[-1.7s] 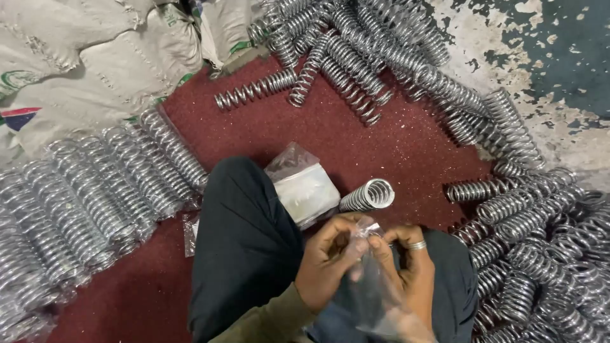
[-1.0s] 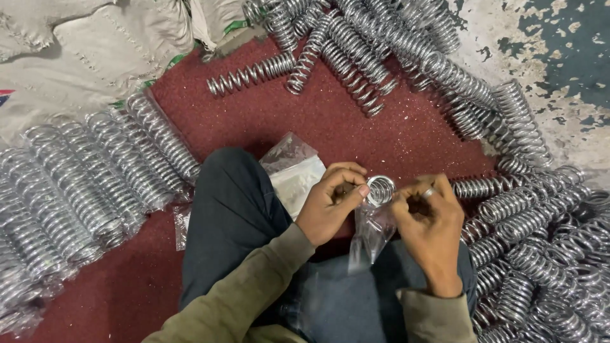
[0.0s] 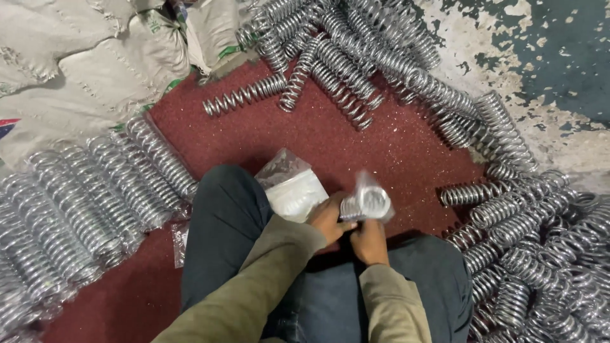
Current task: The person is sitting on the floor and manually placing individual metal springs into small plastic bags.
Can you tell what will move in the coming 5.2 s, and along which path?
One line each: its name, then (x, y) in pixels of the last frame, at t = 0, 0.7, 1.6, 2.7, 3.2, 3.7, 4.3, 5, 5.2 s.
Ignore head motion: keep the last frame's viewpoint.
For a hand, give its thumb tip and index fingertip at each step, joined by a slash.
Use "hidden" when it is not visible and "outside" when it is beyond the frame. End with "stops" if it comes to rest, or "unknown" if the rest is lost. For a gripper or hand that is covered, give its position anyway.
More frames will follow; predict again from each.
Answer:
metal coil spring: (364, 205) (363, 255) hidden hidden hidden hidden hidden hidden hidden
clear plastic bag: (366, 202) (368, 257) hidden hidden hidden hidden hidden hidden hidden
metal coil spring: (301, 72) (301, 72) (297, 62) (353, 220) (353, 220) (353, 220) (364, 216) (355, 217) (351, 235)
clear plastic bag: hidden hidden (280, 166) (326, 290) (323, 298) (341, 251) (335, 255) (353, 214) (351, 236)
left hand: (358, 223)/(347, 197) (393, 273)/(393, 252) (214, 144)/(212, 147) (302, 246)/(326, 257) (335, 228)/(341, 248) (361, 198)/(358, 206) (366, 191)/(362, 203) (328, 210)/(331, 200) (343, 236)/(348, 208)
right hand: (345, 224)/(361, 203) (381, 256)/(397, 225) (279, 116)/(288, 89) (383, 237)/(371, 237) (363, 255)/(361, 267) (383, 231)/(389, 213) (387, 216)/(398, 214) (354, 212)/(360, 201) (341, 242)/(346, 226)

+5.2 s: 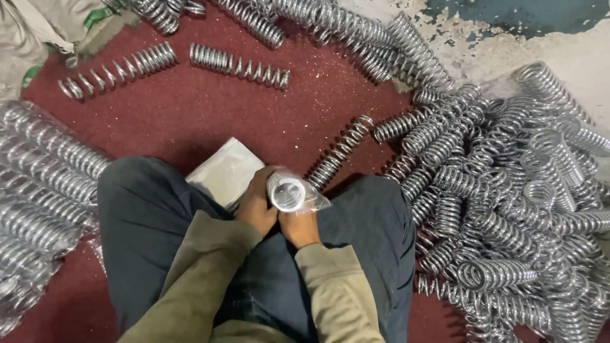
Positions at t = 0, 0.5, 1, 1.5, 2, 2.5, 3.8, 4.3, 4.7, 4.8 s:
metal coil spring: (286, 192) (261, 191) (111, 92) hidden hidden hidden hidden hidden hidden hidden
clear plastic bag: (294, 193) (273, 186) (138, 98) hidden hidden hidden hidden hidden hidden hidden
metal coil spring: (340, 152) (340, 152) (340, 152) (326, 140) (331, 152) (297, 158) (301, 162) stops
clear plastic bag: hidden hidden hidden hidden (226, 159) (215, 148) (245, 189) (253, 248) (284, 218) (308, 197)
left hand: (280, 196)/(277, 165) (280, 217)/(257, 171) (154, 120)/(142, 88) (170, 138)/(174, 133) (204, 158)/(200, 148) (187, 110)/(189, 112) (242, 158)/(215, 134) (282, 221)/(295, 212) (283, 158)/(285, 165) (291, 147)/(289, 151)
right hand: (285, 202)/(287, 184) (285, 178)/(277, 177) (329, 191)/(330, 183) (298, 182)/(303, 158) (308, 159)/(326, 157) (272, 174)/(284, 157) (242, 173)/(247, 175) (326, 200)/(323, 204) (313, 169)/(315, 170) (319, 141)/(319, 145)

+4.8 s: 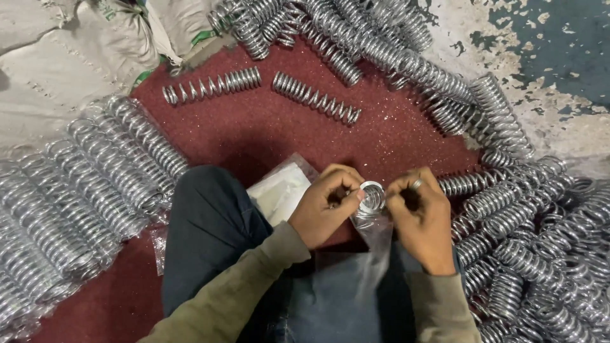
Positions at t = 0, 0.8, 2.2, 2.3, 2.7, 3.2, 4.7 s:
metal coil spring: (368, 199) (356, 207) (41, 192) stops
clear plastic bag: (362, 243) (359, 205) (41, 192) stops
metal coil spring: (316, 98) (316, 98) (311, 113) (323, 133) (353, 207) (356, 225) (359, 208)
clear plastic bag: hidden hidden (287, 183) (287, 183) (277, 164) (360, 328) (363, 214)
left hand: (361, 193)/(358, 197) (338, 226)/(340, 193) (255, 173)/(251, 158) (285, 176)/(274, 159) (277, 156)/(270, 147) (345, 271)/(352, 259) (332, 219)/(338, 192)
right hand: (389, 193)/(388, 197) (335, 236)/(345, 217) (327, 150)/(329, 110) (341, 165)/(342, 125) (339, 201)/(362, 192) (379, 268)/(370, 268) (367, 226)/(364, 210)

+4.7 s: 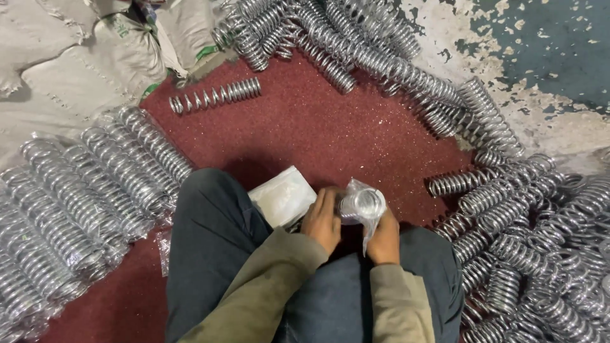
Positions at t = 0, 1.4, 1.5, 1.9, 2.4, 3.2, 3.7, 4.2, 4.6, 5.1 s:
metal coil spring: (360, 206) outside outside hidden hidden hidden hidden hidden hidden hidden
clear plastic bag: (363, 210) outside outside hidden hidden hidden hidden hidden hidden hidden
metal coil spring: (496, 193) hidden hidden (434, 215) (360, 222) (358, 217) (364, 214) stops
clear plastic bag: hidden hidden hidden (285, 187) (298, 170) (323, 297) (384, 209) (369, 223) stops
left hand: (335, 217)/(340, 191) (212, 200)/(191, 173) (270, 192)/(261, 174) (274, 179)/(273, 172) (284, 161)/(298, 153) (337, 228)/(343, 247) (351, 190)/(354, 199) (351, 194)/(353, 203) (347, 198)/(349, 205) (344, 202)/(345, 205)

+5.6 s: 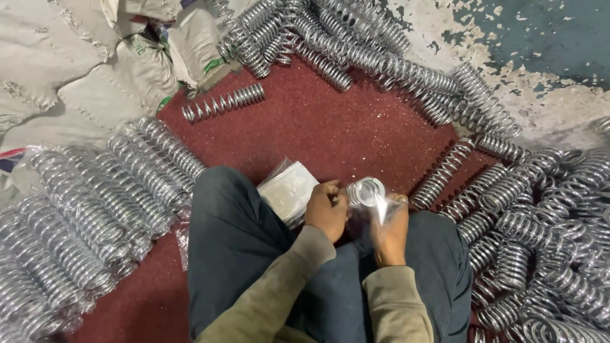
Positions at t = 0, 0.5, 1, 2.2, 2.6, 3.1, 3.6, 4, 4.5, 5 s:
metal coil spring: (362, 193) (357, 186) (359, 194) (351, 185) (351, 185) (358, 196) (359, 195) (293, 146) (9, 235) (9, 235)
clear plastic bag: (372, 205) (365, 200) (366, 203) (323, 271) (335, 240) (399, 199) (379, 190) (295, 144) (9, 235) (9, 235)
metal coil spring: (441, 174) (441, 174) (441, 174) (441, 174) (441, 174) (441, 174) (441, 174) (441, 174) (438, 167) (375, 156)
left hand: (342, 191)/(340, 193) (342, 194)/(338, 194) (333, 193)/(328, 193) (331, 210)/(330, 232) (344, 190)/(341, 195) (346, 180)/(349, 186) (336, 204)/(339, 183) (296, 185)/(284, 177) (92, 234)/(74, 215) (284, 181)/(274, 165)
right hand: (381, 199)/(384, 198) (371, 194)/(382, 186) (354, 206)/(372, 177) (357, 234)/(353, 233) (372, 204)/(370, 206) (377, 182)/(371, 181) (365, 214)/(359, 209) (384, 213)/(388, 192) (409, 179)/(453, 173) (384, 170)/(401, 137)

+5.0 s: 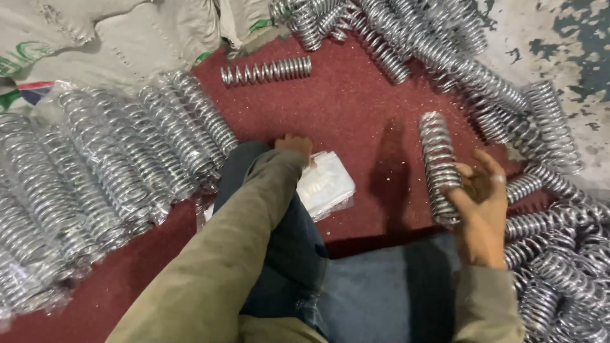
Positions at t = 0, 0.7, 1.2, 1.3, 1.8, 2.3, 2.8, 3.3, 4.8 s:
metal coil spring: (439, 169) (405, 207) (411, 201) (411, 201) (416, 200) (393, 197) (384, 178) (274, 153) hidden
clear plastic bag: (319, 171) (364, 206) (397, 289) (397, 288) (431, 236) (384, 185) (385, 173) (273, 158) hidden
metal coil spring: (554, 127) (554, 127) (554, 127) (554, 127) (554, 127) (554, 127) (554, 127) (554, 127) (397, 224)
clear plastic bag: hidden hidden hidden hidden hidden hidden hidden (334, 180) (347, 191)
left hand: (316, 165)/(308, 145) (373, 185)/(376, 179) (417, 260)/(411, 252) (407, 262)/(403, 259) (413, 181)/(409, 189) (361, 205)/(361, 183) (379, 219)/(366, 193) (295, 194)/(269, 143) (365, 172)/(370, 160)
right hand: (446, 186)/(475, 154) (393, 230)/(459, 173) (424, 253)/(431, 266) (439, 260)/(444, 265) (440, 193)/(432, 199) (385, 199)/(388, 191) (355, 248)/(388, 203) (420, 252)/(423, 235) (374, 206)/(405, 165)

